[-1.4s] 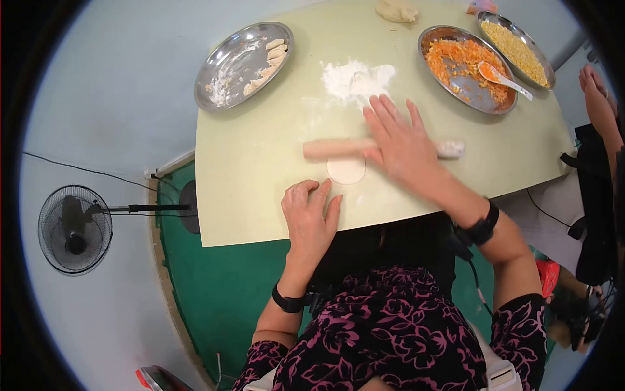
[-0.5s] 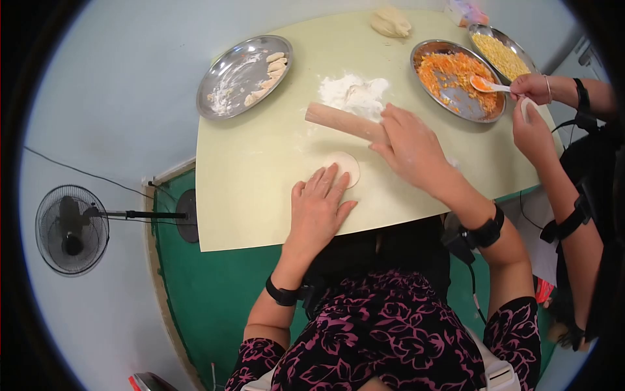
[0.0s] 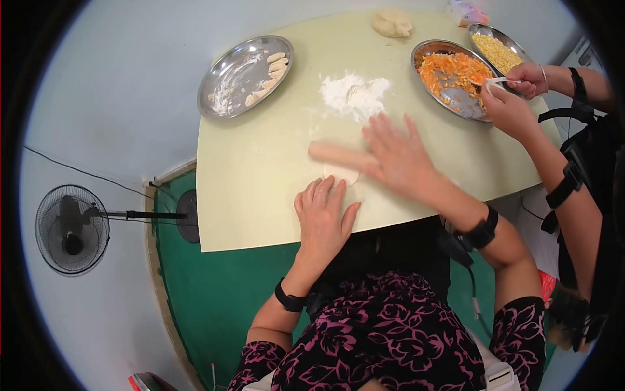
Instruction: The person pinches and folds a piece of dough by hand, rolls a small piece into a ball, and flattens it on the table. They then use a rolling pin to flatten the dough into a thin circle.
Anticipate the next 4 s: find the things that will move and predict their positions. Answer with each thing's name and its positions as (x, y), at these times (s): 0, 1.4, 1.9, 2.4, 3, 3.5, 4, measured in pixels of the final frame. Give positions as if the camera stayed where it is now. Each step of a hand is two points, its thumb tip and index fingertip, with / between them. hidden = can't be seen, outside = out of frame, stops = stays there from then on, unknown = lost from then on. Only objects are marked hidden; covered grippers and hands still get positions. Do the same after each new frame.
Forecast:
wooden rolling pin: (383, 166) (408, 145) (374, 163) (373, 143) (377, 161) (397, 160) (401, 173)
left hand: (352, 205)/(342, 183) (345, 157)/(339, 153) (294, 178)/(289, 174) (287, 167)/(282, 165) (287, 167)/(286, 161) (302, 169)/(319, 157) (321, 162)/(312, 151)
right hand: (364, 169)/(368, 129) (399, 152)/(406, 135) (357, 170)/(363, 143) (358, 141)/(363, 105) (369, 172)/(370, 150) (397, 182)/(392, 146) (409, 196)/(399, 167)

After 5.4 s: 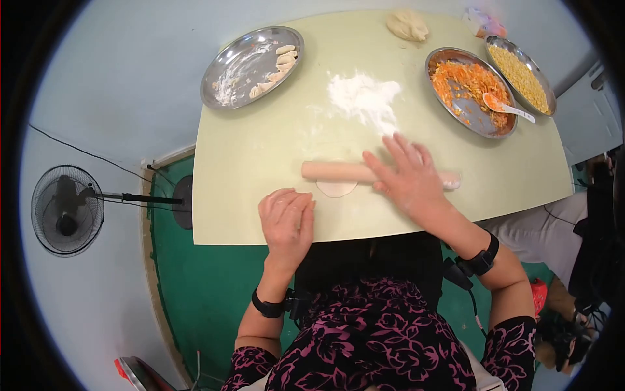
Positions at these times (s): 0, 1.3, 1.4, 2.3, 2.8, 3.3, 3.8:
wooden rolling pin: (381, 175) (407, 131) (426, 115) (386, 191) (384, 182) (387, 172) (404, 177)
flat round dough wrapper: (336, 178) (338, 171) (341, 171) (336, 194) (334, 191) (342, 187) (345, 189)
left hand: (307, 203)/(307, 197) (360, 210)/(344, 169) (368, 214)/(357, 169) (327, 218)/(324, 197) (313, 211)/(310, 204) (341, 226)/(344, 211) (344, 221)/(339, 192)
right hand: (378, 183)/(369, 153) (406, 147)/(415, 127) (428, 139)/(439, 121) (384, 198)/(387, 168) (372, 199)/(374, 157) (386, 190)/(373, 158) (405, 191)/(401, 161)

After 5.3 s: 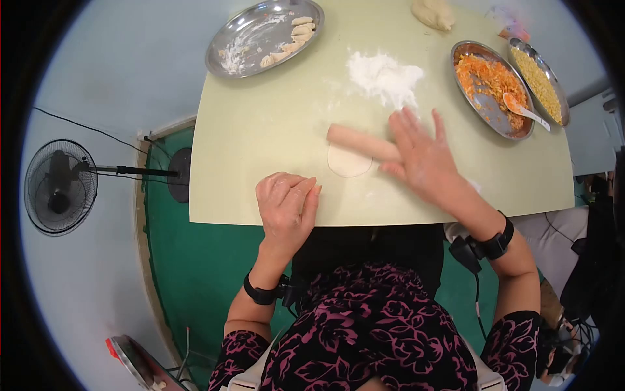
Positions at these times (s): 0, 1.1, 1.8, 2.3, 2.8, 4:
wooden rolling pin: (403, 157) (402, 156) (472, 145) (483, 152) stops
flat round dough wrapper: (350, 156) (348, 155) (351, 156) (418, 164) (546, 177) hidden
left hand: (312, 188)/(312, 182) (333, 171)/(319, 150) (344, 145)/(335, 142) (373, 133)/(374, 122) (301, 163)/(301, 157) (311, 162)/(309, 161)
right hand: (383, 173)/(394, 121) (405, 171)/(403, 140) (447, 151)/(453, 134) (431, 152)/(423, 159) (558, 181)/(558, 184) (539, 173)/(543, 172)

